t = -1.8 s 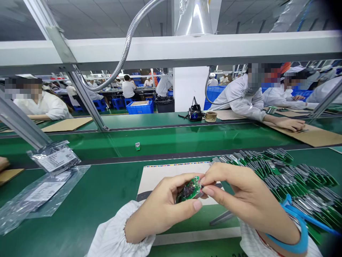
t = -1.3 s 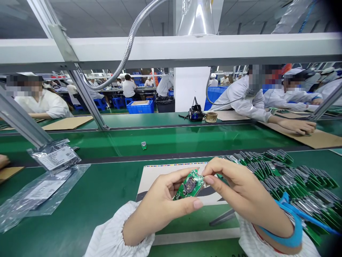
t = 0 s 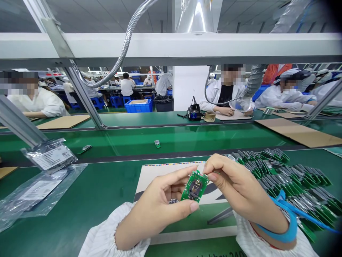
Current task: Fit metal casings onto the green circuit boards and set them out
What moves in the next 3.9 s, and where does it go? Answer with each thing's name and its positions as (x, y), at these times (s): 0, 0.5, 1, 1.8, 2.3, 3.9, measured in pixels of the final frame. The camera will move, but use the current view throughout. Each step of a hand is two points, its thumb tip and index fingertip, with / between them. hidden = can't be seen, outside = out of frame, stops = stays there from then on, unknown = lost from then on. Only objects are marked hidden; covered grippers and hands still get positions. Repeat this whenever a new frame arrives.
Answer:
green circuit board with metal casing: (195, 188) (196, 190) (196, 189) (196, 144) (226, 128) (243, 135)
left hand: (202, 206)/(201, 167) (202, 206)/(203, 170) (203, 208)/(203, 170) (201, 147)/(195, 131) (187, 142)/(186, 139) unknown
right hand: (210, 172)/(208, 181) (213, 176)/(209, 186) (211, 172)/(208, 182) (203, 143)/(193, 145) (234, 124)/(221, 128) (246, 138)/(234, 128)

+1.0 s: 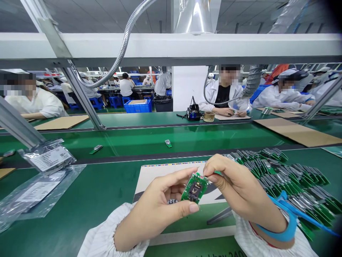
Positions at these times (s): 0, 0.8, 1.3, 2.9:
green circuit board with metal casing: (195, 189) (196, 143) (225, 127) (242, 135)
left hand: (202, 208)/(202, 169) (200, 147)/(194, 131) (186, 142)/(185, 139) unknown
right hand: (210, 172)/(207, 181) (202, 142)/(192, 145) (233, 124)/(220, 127) (245, 138)/(233, 128)

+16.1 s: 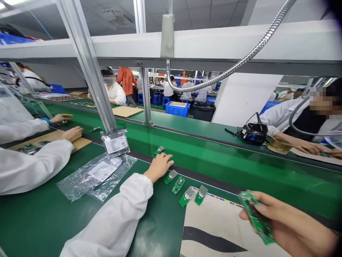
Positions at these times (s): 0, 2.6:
green circuit board with metal casing: (256, 216) outside
green circuit board with metal casing: (159, 151) (166, 162)
left hand: (171, 163)/(170, 157) outside

